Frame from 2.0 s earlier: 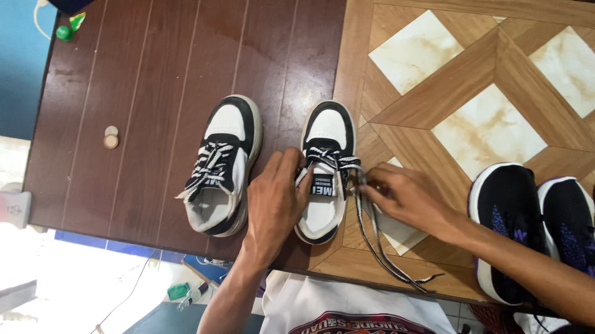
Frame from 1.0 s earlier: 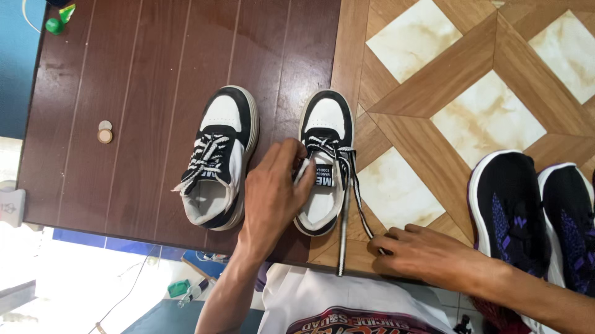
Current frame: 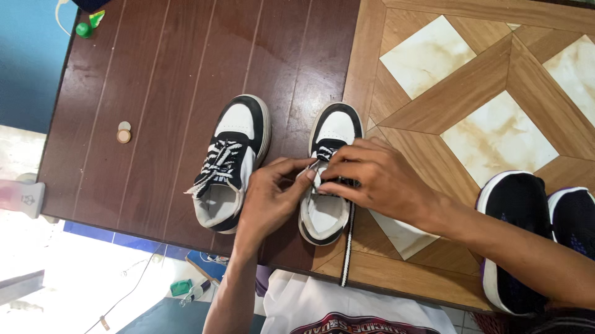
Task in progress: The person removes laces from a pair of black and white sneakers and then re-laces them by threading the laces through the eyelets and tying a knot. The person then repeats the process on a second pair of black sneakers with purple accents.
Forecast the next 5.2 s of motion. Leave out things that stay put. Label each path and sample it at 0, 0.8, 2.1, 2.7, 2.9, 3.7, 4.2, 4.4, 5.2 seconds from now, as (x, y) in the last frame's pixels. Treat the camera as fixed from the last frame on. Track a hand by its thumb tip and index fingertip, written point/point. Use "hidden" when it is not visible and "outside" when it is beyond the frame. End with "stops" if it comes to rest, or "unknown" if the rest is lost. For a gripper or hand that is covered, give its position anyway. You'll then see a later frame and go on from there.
black and white striped shoelace: (325, 156) (325, 154) (307, 179) (321, 170) (320, 166) (334, 160) (333, 160) (334, 162) (340, 170)
black and white sneaker: (330, 173) (328, 173) (318, 186) (329, 183) (328, 179) stops
left hand: (314, 173)/(316, 161) (308, 172)/(312, 161) (206, 162)/(211, 151) outside/(4, 151) (24, 161)/(36, 146) (339, 182)/(339, 171) (340, 185)/(339, 174) (345, 188)/(344, 179) (317, 186)/(305, 176)
right hand: (324, 191)/(328, 176) (328, 176)/(331, 169) (321, 187)/(317, 165) (326, 184)/(325, 163) (342, 184)/(354, 180) (361, 190)/(353, 178) (361, 193)/(353, 177) (362, 181)/(353, 178) (551, 144)/(524, 140)

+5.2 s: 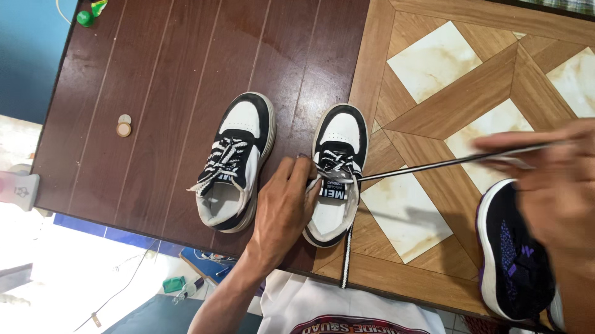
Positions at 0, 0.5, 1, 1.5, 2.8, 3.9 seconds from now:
black and white striped shoelace: (344, 168) (344, 169) (345, 170) (340, 168) (344, 168) (327, 157)
left hand: (320, 183)/(309, 173) (326, 185)/(312, 176) (309, 178)/(311, 170) (311, 181)/(311, 171) (311, 182)/(312, 172) (304, 180)/(311, 171)
right hand: (557, 148)/(530, 143) (463, 205)/(456, 196) (357, 283)/(339, 273) (370, 229)/(353, 221) (376, 176)/(366, 169) (324, 184)/(324, 175)

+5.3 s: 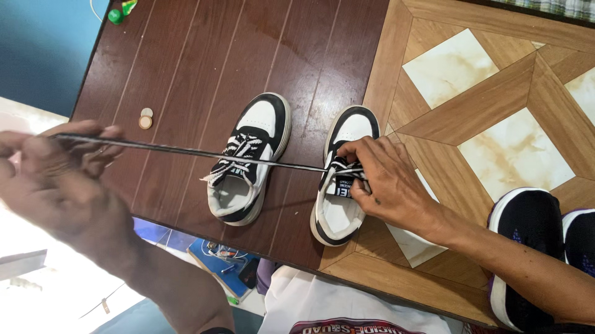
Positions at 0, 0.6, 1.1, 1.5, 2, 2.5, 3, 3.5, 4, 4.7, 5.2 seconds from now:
black and white striped shoelace: (337, 168) (350, 168) (350, 167) (350, 167) (352, 168) (353, 163) (348, 162) (345, 161) (350, 166) stops
left hand: (60, 149)/(62, 137) (183, 144)/(181, 136) (331, 188)/(326, 173) (327, 185)/(324, 171) (345, 179)/(345, 164) (347, 168)/(344, 160) (347, 166)/(339, 159) (353, 187)/(348, 175) (353, 190)/(350, 173) (346, 189)/(343, 176) (332, 173)/(325, 159)
right hand: (356, 184)/(341, 155) (375, 188)/(373, 173) (390, 151)/(394, 146) (397, 164)/(399, 159) (369, 182)/(371, 181) (356, 182)/(356, 180) (357, 190)/(353, 183) (365, 177)/(353, 157) (362, 191)/(345, 163) (364, 184)/(351, 170) (410, 169)/(405, 165)

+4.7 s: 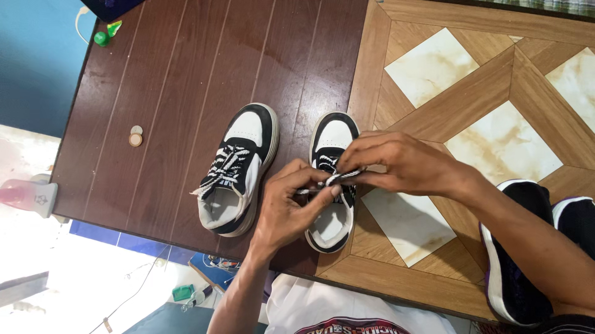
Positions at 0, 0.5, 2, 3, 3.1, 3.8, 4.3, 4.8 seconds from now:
left hand: (336, 192)/(333, 180) (321, 177)/(314, 163) (319, 194)/(314, 181) (320, 193)/(302, 178) (321, 190)/(303, 177) (323, 196)/(301, 184) (324, 191)/(298, 184) (325, 191)/(298, 184)
right hand: (354, 186)/(340, 173) (399, 169)/(394, 165) (353, 190)/(358, 180) (359, 192)/(350, 186) (358, 191)/(350, 187) (361, 193)/(351, 187) (355, 195)/(345, 182) (351, 198)/(342, 189)

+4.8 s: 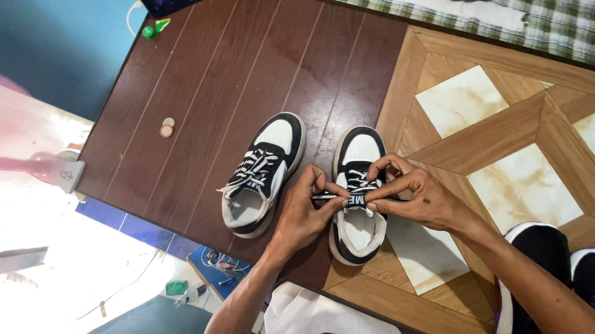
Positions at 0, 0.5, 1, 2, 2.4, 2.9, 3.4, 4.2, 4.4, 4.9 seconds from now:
black and white striped shoelace: (358, 184) (358, 184) (369, 187) (373, 178) (382, 176) (372, 178) (374, 178) (375, 186) (377, 186) (371, 187)
black and white sneaker: (358, 196) (359, 196) (363, 192) (374, 179) (369, 187) stops
left hand: (347, 200)/(323, 189) (348, 201)/(326, 192) (345, 209)/(333, 197) (420, 250)/(425, 204) (381, 204)/(391, 189) (379, 215)/(383, 199) (383, 210)/(384, 199) (363, 217)/(357, 189) (353, 209)/(353, 187) (348, 211)/(340, 192)
right hand: (372, 210)/(364, 200) (371, 207)/(365, 196) (445, 228)/(451, 209) (470, 247)/(475, 226) (387, 221)/(387, 195) (393, 216)/(387, 203) (391, 218)/(387, 201) (418, 196)/(408, 194) (461, 190)/(449, 188) (512, 221)/(494, 227)

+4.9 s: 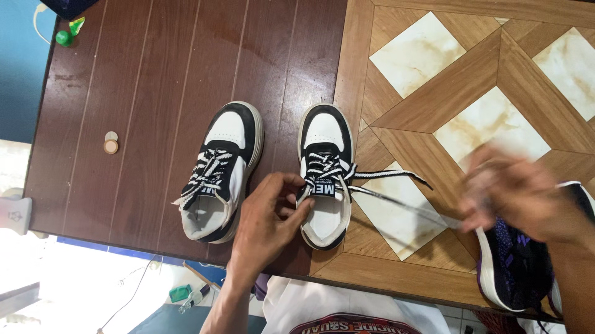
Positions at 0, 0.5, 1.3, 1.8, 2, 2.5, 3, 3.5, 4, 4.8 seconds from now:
black and white striped shoelace: (335, 172) (336, 166) (335, 166) (329, 172) (326, 176) (329, 174) (327, 171) (328, 167) stops
black and white sneaker: (325, 176) (325, 178) (314, 184) (313, 187) (315, 188) (314, 189) (316, 182) stops
left hand: (312, 204)/(301, 185) (316, 202)/(314, 182) (309, 202)/(309, 185) (316, 201)/(305, 189) (329, 206)/(307, 189) (331, 207)/(307, 193) (323, 201)/(313, 189) (319, 196)/(315, 184) (316, 196)/(314, 184) (312, 193)/(314, 189)
right hand: (476, 182)/(460, 191) (364, 174)/(362, 160) (434, 140)/(433, 135) unknown

